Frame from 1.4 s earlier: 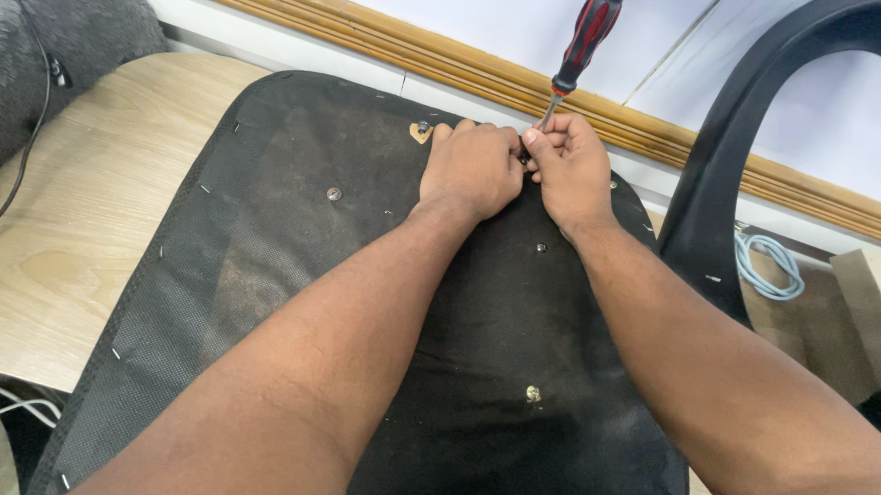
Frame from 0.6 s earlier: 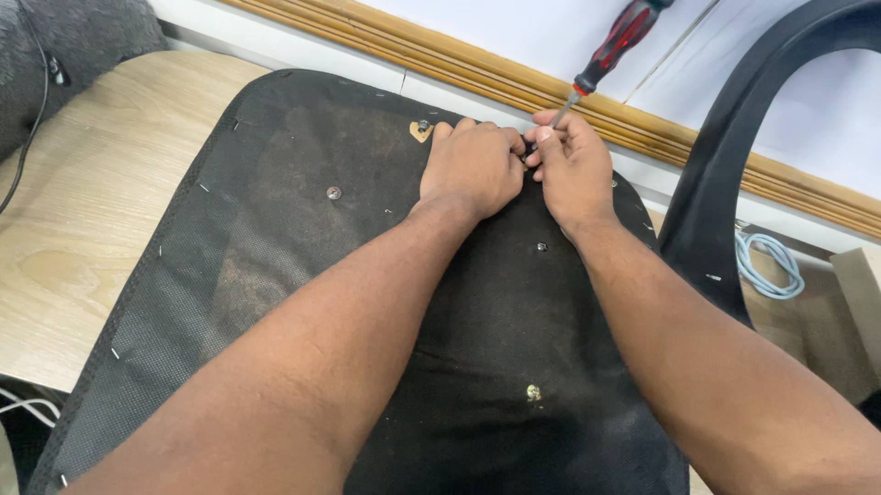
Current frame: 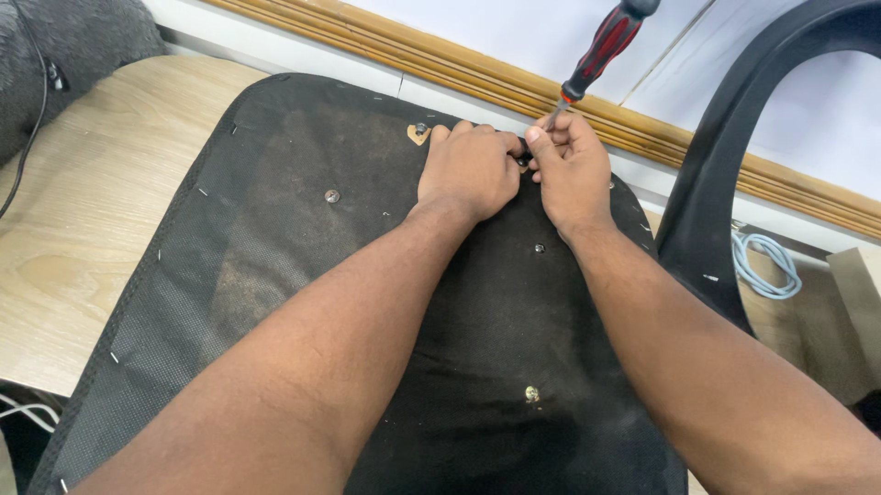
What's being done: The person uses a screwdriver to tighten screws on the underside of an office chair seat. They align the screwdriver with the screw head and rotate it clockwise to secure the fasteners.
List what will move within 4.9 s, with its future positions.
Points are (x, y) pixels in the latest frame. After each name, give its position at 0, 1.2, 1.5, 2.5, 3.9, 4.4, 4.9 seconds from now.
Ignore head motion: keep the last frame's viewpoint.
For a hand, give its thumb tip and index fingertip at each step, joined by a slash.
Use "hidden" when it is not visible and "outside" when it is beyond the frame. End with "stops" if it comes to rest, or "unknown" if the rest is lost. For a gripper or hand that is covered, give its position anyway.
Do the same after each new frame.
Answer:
red and black screwdriver: (581, 78) (579, 79) (575, 73) (600, 79) (601, 79) (629, 88) (583, 77)
left hand: (509, 160)/(516, 157) (513, 160)/(518, 157) (512, 160)/(517, 158) (515, 159)/(517, 155) (513, 157)/(516, 157) (524, 164)/(516, 159) (527, 156)/(519, 148)
right hand: (532, 132)/(534, 126) (535, 135)/(539, 114) (533, 134)/(540, 118) (536, 134)/(540, 123) (544, 135)/(545, 126) (564, 127)/(561, 126) (553, 132)/(548, 122)

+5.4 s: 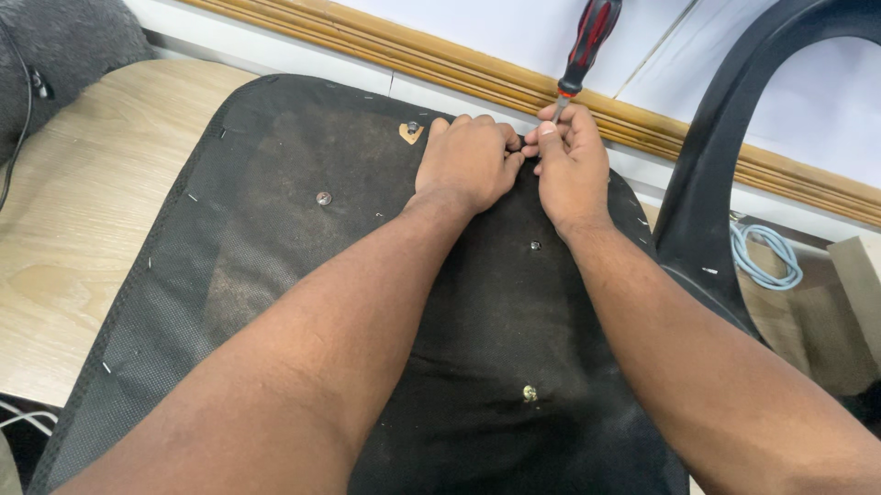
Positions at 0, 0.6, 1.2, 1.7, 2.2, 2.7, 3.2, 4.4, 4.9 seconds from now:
red and black screwdriver: (574, 74) (581, 75) (585, 75) (584, 74) (582, 69) (580, 69) (576, 67) (535, 88) (513, 176)
left hand: (518, 157)/(510, 155) (517, 156)/(518, 149) (520, 157)/(510, 151) (525, 152)/(507, 151) (521, 158)/(518, 150) (523, 157)/(514, 152) (528, 151)/(510, 134) (520, 159)/(511, 148) (493, 163)/(498, 133)
right hand: (546, 125)/(541, 117) (548, 123)/(545, 116) (555, 116)/(547, 114) (554, 115)/(547, 113) (555, 111)/(545, 110) (555, 112)/(547, 114) (551, 110)/(544, 117) (548, 129)/(545, 127) (537, 163)/(537, 151)

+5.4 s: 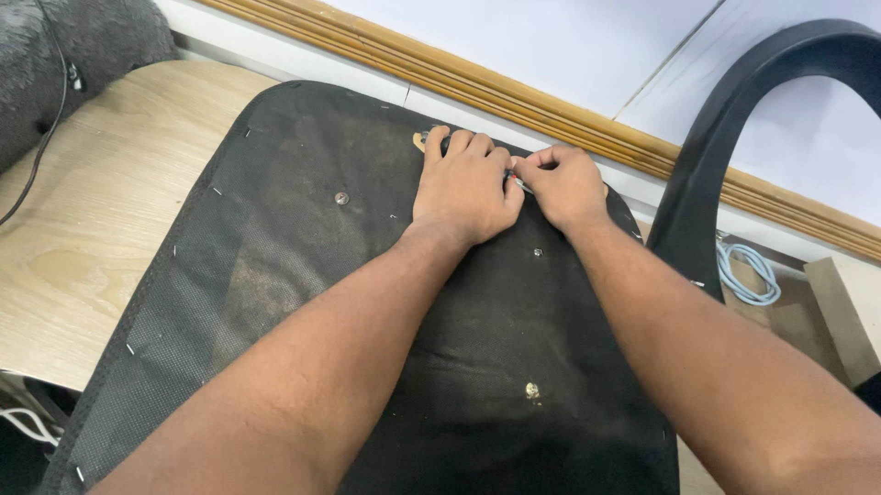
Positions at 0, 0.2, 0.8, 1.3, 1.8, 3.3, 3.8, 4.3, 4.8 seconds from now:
red and black screwdriver: (518, 182) (512, 179) (511, 181) hidden hidden (489, 203) (497, 178) stops
left hand: (511, 183)/(498, 166) (510, 182)/(500, 163) (509, 181)/(499, 166) (510, 179)/(500, 164) (510, 181)/(497, 165) (485, 240)/(485, 205) (495, 190)/(487, 166) stops
right hand: (517, 167)/(529, 175) (519, 166)/(524, 157) (525, 160)/(530, 161) (523, 161)/(531, 163) (521, 166)/(521, 164) (506, 176)/(521, 172) (526, 169)/(527, 156) (531, 165)/(536, 156) (544, 161)/(535, 147)

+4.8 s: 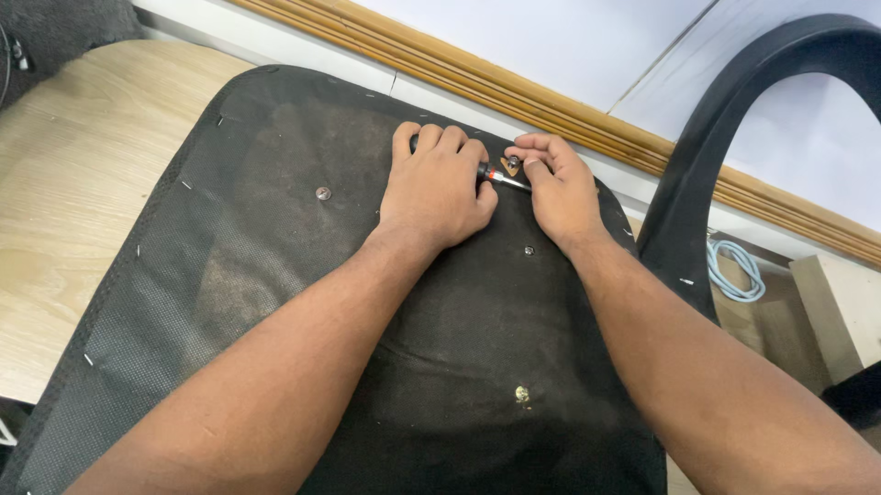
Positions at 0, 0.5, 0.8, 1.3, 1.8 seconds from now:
right hand: (531, 156)/(522, 142) (524, 162)/(535, 133) (523, 167)/(530, 136) (518, 171)/(524, 145) (513, 176)/(513, 142)

